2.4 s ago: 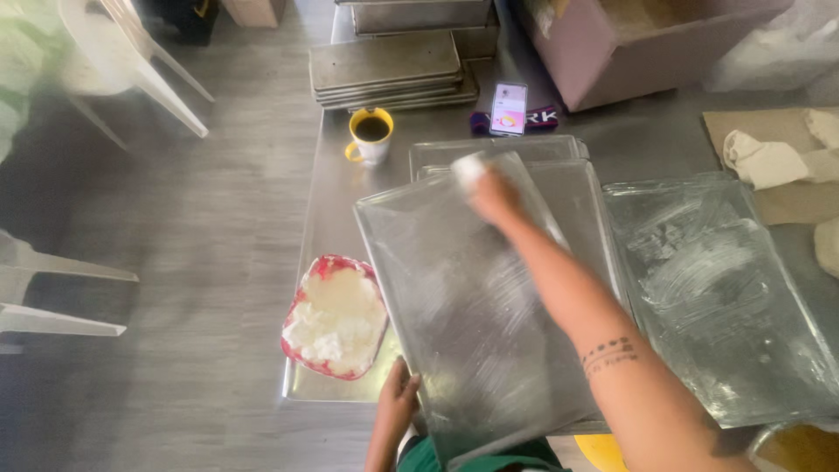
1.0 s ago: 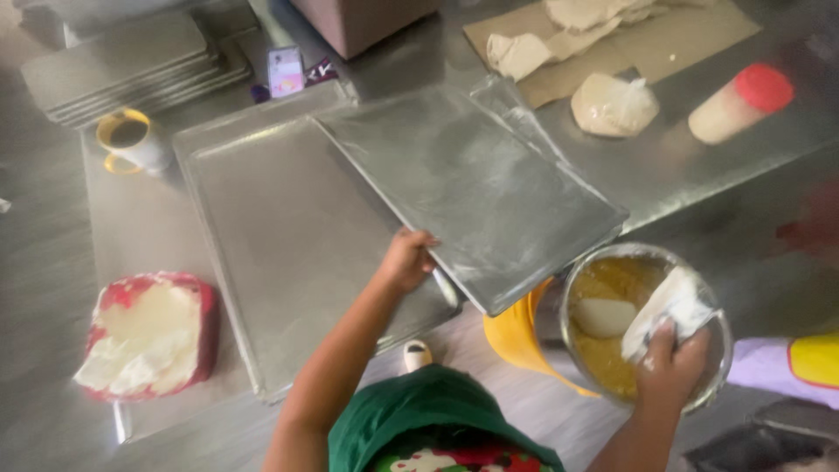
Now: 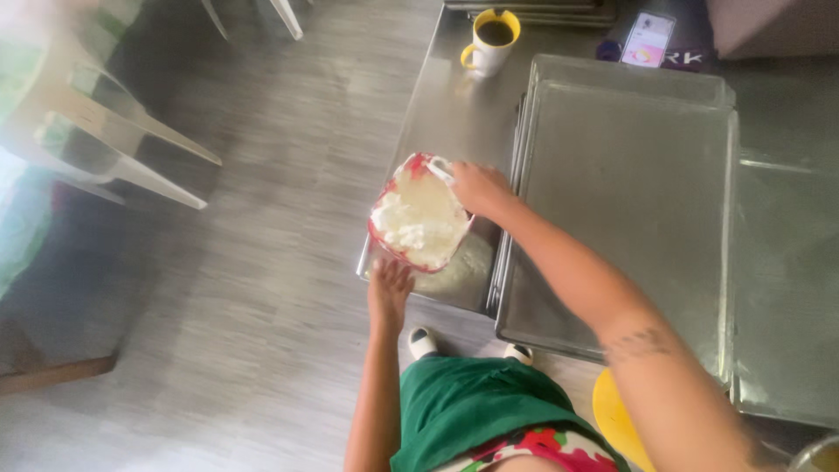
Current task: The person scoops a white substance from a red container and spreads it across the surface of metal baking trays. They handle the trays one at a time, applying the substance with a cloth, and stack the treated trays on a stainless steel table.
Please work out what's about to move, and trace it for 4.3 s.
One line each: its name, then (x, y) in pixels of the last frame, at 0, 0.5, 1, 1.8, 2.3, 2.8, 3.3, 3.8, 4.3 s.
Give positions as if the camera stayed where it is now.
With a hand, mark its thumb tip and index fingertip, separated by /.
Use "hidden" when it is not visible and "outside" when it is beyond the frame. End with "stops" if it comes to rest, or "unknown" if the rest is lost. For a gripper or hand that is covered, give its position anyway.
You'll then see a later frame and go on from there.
white greasing cloth: (443, 170) (500, 217) (543, 233) (542, 296) (511, 317) (508, 352) (535, 276) (543, 169) (563, 150)
metal baking tray: (621, 220) (621, 220) (608, 214) (617, 220) (609, 254) (603, 283) (589, 286) (599, 275) (611, 280)
left hand: (375, 265)/(389, 258) (411, 287)/(417, 274) (492, 330)/(488, 342) (495, 337)/(497, 338) (497, 343)/(486, 337) (496, 391)/(495, 380) (492, 281)/(490, 281) (489, 287)/(487, 276) (512, 295)/(506, 292)
right hand: (452, 184)/(461, 177) (519, 214)/(504, 210) (550, 260)/(559, 250) (571, 293)/(572, 285) (542, 329)/(549, 323) (531, 371)/(538, 363) (550, 301)/(552, 292) (551, 194)/(551, 194) (567, 166)/(572, 162)

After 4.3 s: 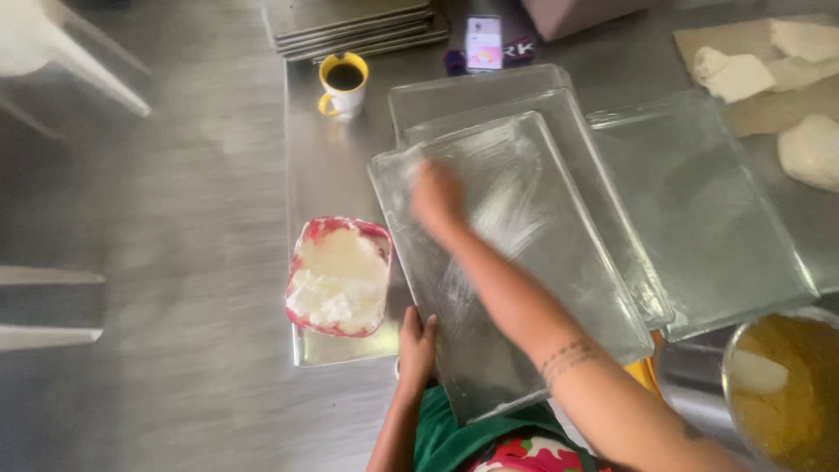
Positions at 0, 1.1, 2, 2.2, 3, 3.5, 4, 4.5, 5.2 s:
white greasing cloth: (414, 168) outside (552, 140) (438, 234) (403, 289) (322, 248) (503, 140) (601, 181) (501, 280)
metal baking tray: (509, 262) (689, 182) (680, 165) stops
metal baking tray: (577, 164) (577, 164) (492, 213) (460, 214) (489, 205) (491, 210) (474, 208) (513, 195) (459, 189)
left hand: (435, 319)/(429, 318) (666, 212)/(647, 200) (461, 370)/(467, 365) (430, 360)/(437, 352) (424, 329)/(428, 332) (308, 325)/(335, 307) (385, 331)/(398, 326) (436, 315)/(442, 327) (430, 322)/(396, 304)
right hand: (425, 181)/(427, 175) outside (567, 154)/(574, 147) (459, 256)/(457, 239) (422, 299)/(424, 280) (332, 254)/(339, 244) (498, 141)/(501, 135) (561, 205)/(566, 206) (510, 305)/(523, 299)

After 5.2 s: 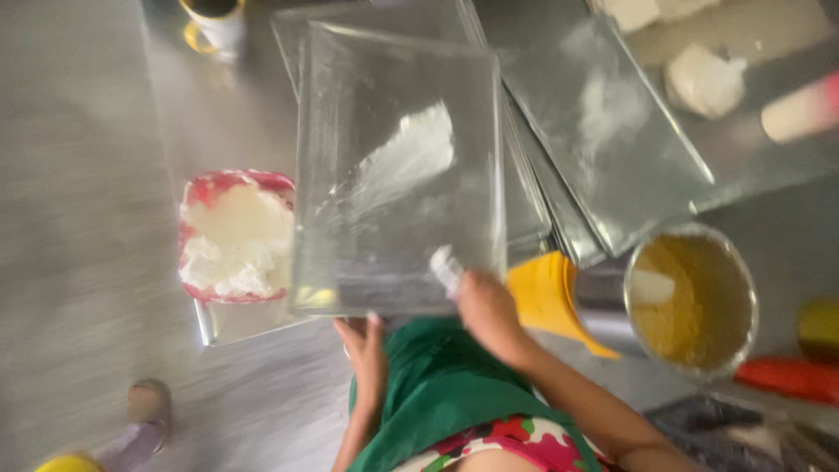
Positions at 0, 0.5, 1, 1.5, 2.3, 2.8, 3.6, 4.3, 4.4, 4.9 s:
white greasing cloth: (446, 269) (409, 107) (381, 93) (496, 127) (812, 333) (820, 312) (450, 146) (298, 46) (293, 152) (408, 81)
metal baking tray: (400, 177) (384, 218) (410, 234) (410, 234) (555, 160) (616, 166) (590, 138) stops
metal baking tray: (380, 20) (380, 20) (380, 20) (380, 20) (380, 20) (380, 20) (380, 20) (423, 168) (414, 154) (414, 164)
left hand: (375, 316)/(338, 300) (390, 347)/(347, 343) (415, 358)/(376, 364) (427, 365)/(396, 358) (600, 252)/(608, 251) (675, 241)/(677, 249) (372, 295)/(357, 297) (359, 315)/(350, 315) (352, 312)/(337, 307) (350, 309)/(344, 302)
right hand: (454, 293)/(467, 286) (424, 126)/(426, 126) (388, 104)/(394, 101) (502, 142)/(507, 140) (813, 337)/(816, 322) (819, 319)/(820, 306) (449, 165)/(453, 157) (307, 49)/(309, 46) (330, 166)/(331, 160) (417, 97)/(420, 107)

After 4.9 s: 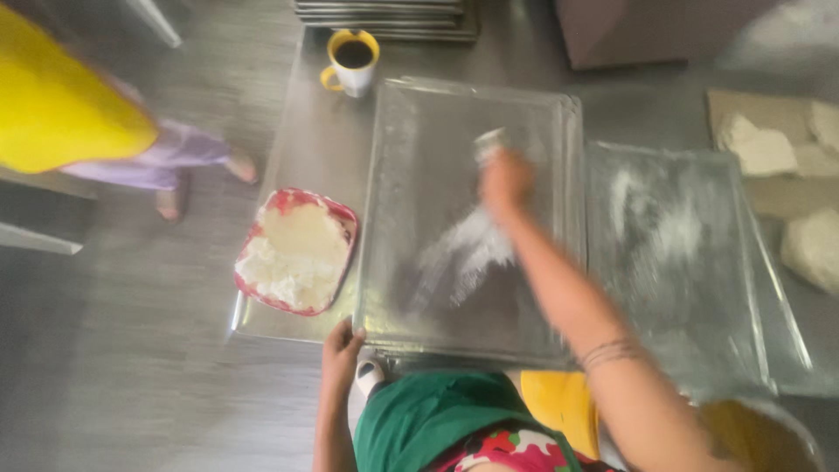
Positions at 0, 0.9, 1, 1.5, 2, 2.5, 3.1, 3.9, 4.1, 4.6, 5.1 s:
white greasing cloth: (490, 146) (505, 274) (550, 244) (508, 142) (476, 102) (451, 233) (625, 390) (814, 446) (727, 361) (299, 211) (361, 187)
metal baking tray: (465, 223) (458, 221) (447, 217) (449, 255) (459, 243) (439, 230) (435, 283) (678, 266) (682, 245) stops
left hand: (362, 330)/(360, 321) (383, 369)/(384, 360) (373, 360)/(373, 326) (360, 320)/(350, 296) (372, 301)/(367, 294) (365, 300)/(367, 302) (383, 362)/(392, 330) (624, 343)/(621, 330) (485, 302)/(484, 283) (287, 302)/(264, 287) (291, 282)/(275, 263)
right hand: (493, 162)/(493, 171) (501, 301)/(513, 299) (535, 262)/(548, 263) (503, 155)/(515, 154) (477, 122)/(487, 115) (460, 255)/(468, 252) (616, 401)/(615, 387) (819, 456)/(823, 445) (732, 364)/(727, 351) (304, 222)/(309, 201) (357, 187)/(377, 183)

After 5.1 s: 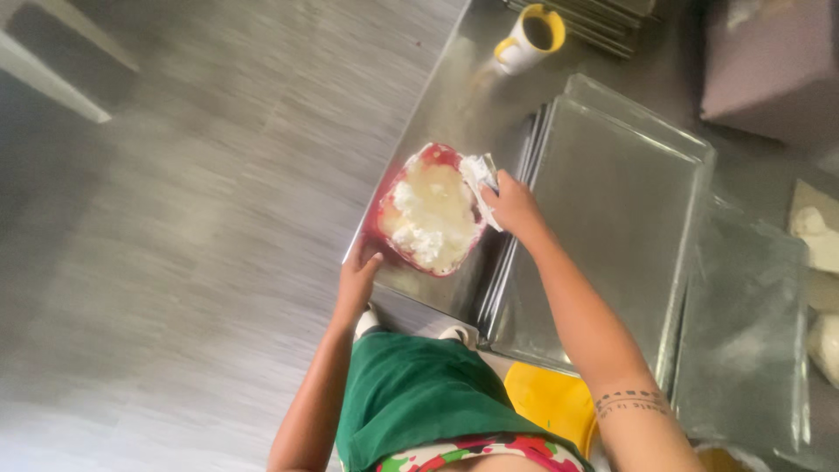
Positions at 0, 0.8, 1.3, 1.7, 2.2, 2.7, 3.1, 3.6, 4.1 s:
white greasing cloth: (481, 186) (588, 223) (477, 326) (530, 135) (659, 219) (681, 351) (481, 336) (488, 225) (562, 153)
metal baking tray: (596, 243) (596, 243) (570, 239) (562, 262) (577, 243) (576, 247) (555, 259) (555, 275) (548, 275)
left hand: (379, 256)/(363, 231) (416, 301)/(413, 281) (437, 340)/(441, 342) (429, 353)/(433, 351) (444, 327)/(449, 326) (483, 366)/(485, 363) (439, 330)/(443, 314) (449, 344)/(444, 320) (447, 343)/(441, 336)
right hand: (479, 185)/(496, 187) (611, 215)/(587, 212) (497, 334)/(499, 324) (539, 150)/(540, 148) (651, 231)/(659, 234) (672, 364)/(684, 371) (492, 361)/(502, 357) (499, 247)/(502, 247) (559, 177)/(564, 174)

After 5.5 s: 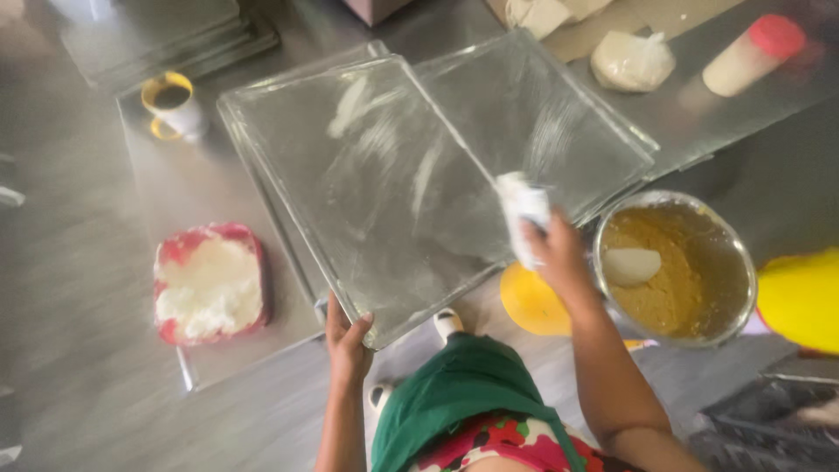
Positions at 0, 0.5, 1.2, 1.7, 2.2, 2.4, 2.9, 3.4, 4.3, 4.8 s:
white greasing cloth: (523, 214) (683, 184) (339, 105) (245, 205) (252, 224) (304, 129) (180, 251) (299, 206) (304, 91) (305, 27)
metal baking tray: (371, 197) (536, 120) (510, 103) stops
metal baking tray: (272, 81) (272, 81) (272, 81) (291, 142) (289, 142) (292, 132) (262, 163) (262, 163) (282, 143) (323, 152)
left hand: (370, 320)/(345, 279) (525, 189)/(506, 176) (286, 285)/(272, 289) (285, 279)/(285, 288) (305, 295)/(303, 304) (298, 283)/(292, 293) (187, 354)/(189, 347) (246, 339)/(248, 328) (280, 266)/(271, 256) (289, 276)/(281, 275)
right hand: (523, 225)/(527, 214) (676, 188)/(683, 181) (351, 114)/(358, 114) (261, 202)/(266, 190) (263, 235)/(259, 225) (319, 139)/(330, 134) (195, 254)/(188, 234) (301, 190)/(295, 198) (312, 107)/(314, 110) (299, 50)/(305, 46)

